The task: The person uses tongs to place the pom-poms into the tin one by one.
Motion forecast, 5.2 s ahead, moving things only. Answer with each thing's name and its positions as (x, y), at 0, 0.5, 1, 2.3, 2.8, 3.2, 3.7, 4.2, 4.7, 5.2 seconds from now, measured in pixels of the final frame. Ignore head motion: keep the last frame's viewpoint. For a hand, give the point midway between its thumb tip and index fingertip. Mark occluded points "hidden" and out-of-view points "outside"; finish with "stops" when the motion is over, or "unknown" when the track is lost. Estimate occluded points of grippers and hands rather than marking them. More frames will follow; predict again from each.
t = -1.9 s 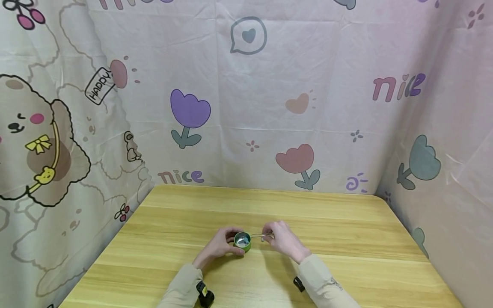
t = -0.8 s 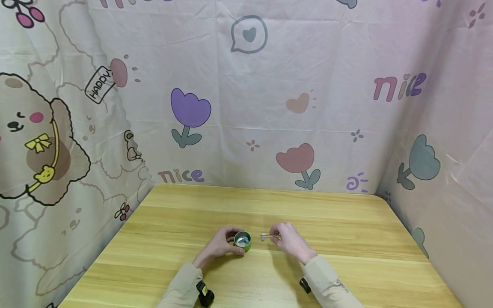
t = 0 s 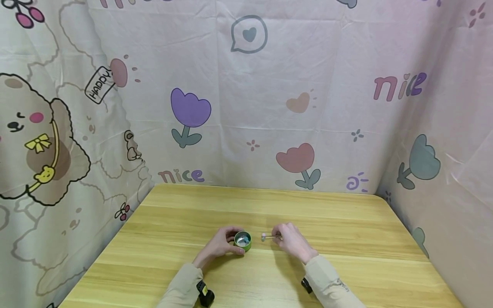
small metal tongs: (273, 237) (273, 237) (273, 237) (273, 237) (272, 237) (269, 236) (265, 235) (260, 234) stops
light blue pom-pom: (263, 239) (263, 239) (263, 239) (263, 239) (262, 239) (259, 237) (255, 236) (249, 236) stops
right hand: (269, 243) (269, 243) (269, 243) (270, 243) (269, 243) (266, 242) (260, 240) (256, 240) stops

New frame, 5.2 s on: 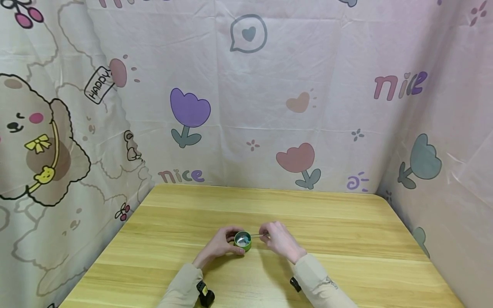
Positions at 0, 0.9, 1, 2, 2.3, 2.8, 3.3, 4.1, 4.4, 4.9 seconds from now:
small metal tongs: (260, 235) (267, 234) (269, 234) (273, 233) (273, 234) (273, 233) (274, 233) (273, 233) (273, 232) (268, 233)
right hand: (256, 241) (263, 239) (265, 239) (270, 239) (270, 240) (271, 240) (271, 240) (270, 238) (269, 238) (265, 238)

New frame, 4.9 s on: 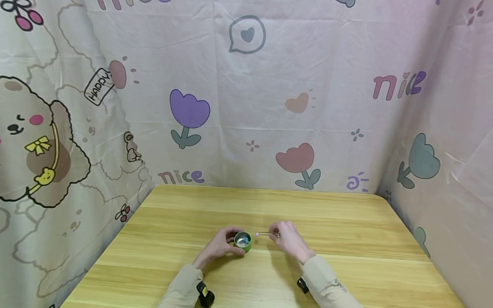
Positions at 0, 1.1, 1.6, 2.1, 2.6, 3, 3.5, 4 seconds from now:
small metal tongs: (268, 234) (260, 235) (260, 236) (262, 234) (270, 234) (279, 236) (288, 238) hidden
pink pom-pom: (257, 234) (248, 237) stops
right hand: (265, 239) (256, 241) (256, 241) (259, 240) (267, 241) (277, 243) (286, 246) unknown

